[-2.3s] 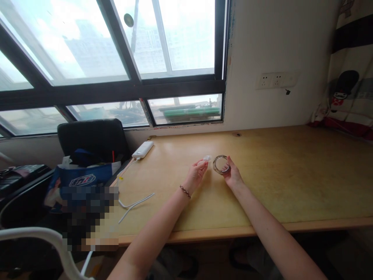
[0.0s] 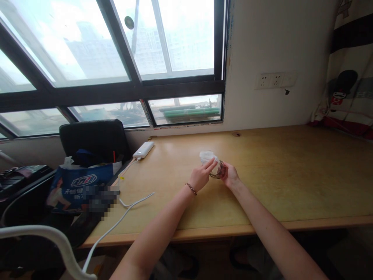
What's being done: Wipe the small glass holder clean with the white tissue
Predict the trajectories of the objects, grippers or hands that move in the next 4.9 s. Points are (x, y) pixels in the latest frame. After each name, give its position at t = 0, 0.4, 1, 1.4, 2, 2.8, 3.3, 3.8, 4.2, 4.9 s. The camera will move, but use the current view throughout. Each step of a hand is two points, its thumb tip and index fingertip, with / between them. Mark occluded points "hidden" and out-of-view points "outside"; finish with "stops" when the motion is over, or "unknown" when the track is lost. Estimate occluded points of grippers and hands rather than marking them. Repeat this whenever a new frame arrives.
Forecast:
small glass holder: (217, 170) (220, 164) (222, 162) (222, 162) (222, 161) (221, 165) (216, 169) (221, 166) (214, 170) (223, 162)
white tissue: (209, 159) (206, 157) (214, 164) (215, 165) (206, 163) (213, 157) (206, 156) (215, 161) (202, 159) (209, 155)
left hand: (207, 172)/(218, 162) (206, 172)/(215, 161) (215, 178)/(222, 167) (218, 179)/(224, 168) (214, 171)/(218, 162) (217, 175)/(223, 166) (213, 169)/(216, 161) (216, 177)/(221, 173) (211, 168)/(213, 159) (218, 174)/(219, 162)
right hand: (222, 161)/(221, 163) (228, 159)/(227, 162) (231, 159)/(231, 163) unknown

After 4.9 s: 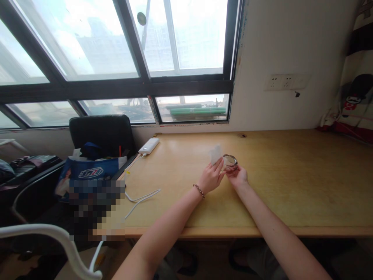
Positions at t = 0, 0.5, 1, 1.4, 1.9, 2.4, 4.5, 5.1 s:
small glass holder: (230, 163) (223, 168) (230, 163) (228, 162) (227, 159) (272, 149) (279, 148) (279, 148)
white tissue: (216, 155) (213, 157) (224, 159) (215, 168) (213, 161) (216, 165) stops
left hand: (225, 174)/(227, 162) (218, 168)/(223, 161) (226, 179)/(232, 169) (218, 165)/(226, 164) (210, 159)/(218, 158) (218, 166)/(220, 164) (209, 161)/(218, 160) (209, 161)/(216, 161)
right hand: (235, 162)/(235, 166) (225, 163)/(227, 169) (235, 162)/(235, 163) (237, 161)/(237, 162) (225, 164)/(225, 166) (270, 153)/(270, 154) (223, 178)/(225, 163) (229, 166)/(226, 167)

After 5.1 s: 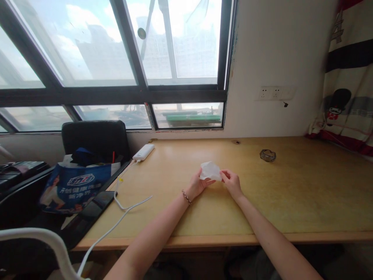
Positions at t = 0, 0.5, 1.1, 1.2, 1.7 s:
white tissue: (211, 172) (217, 178) (214, 171) stops
left hand: (203, 168)/(209, 167) (217, 189)/(218, 175) (207, 169)/(211, 166) (205, 168)/(211, 167) (214, 180)/(214, 168)
right hand: (221, 173)/(219, 173) (223, 173)/(222, 173) (217, 177)/(225, 167) stops

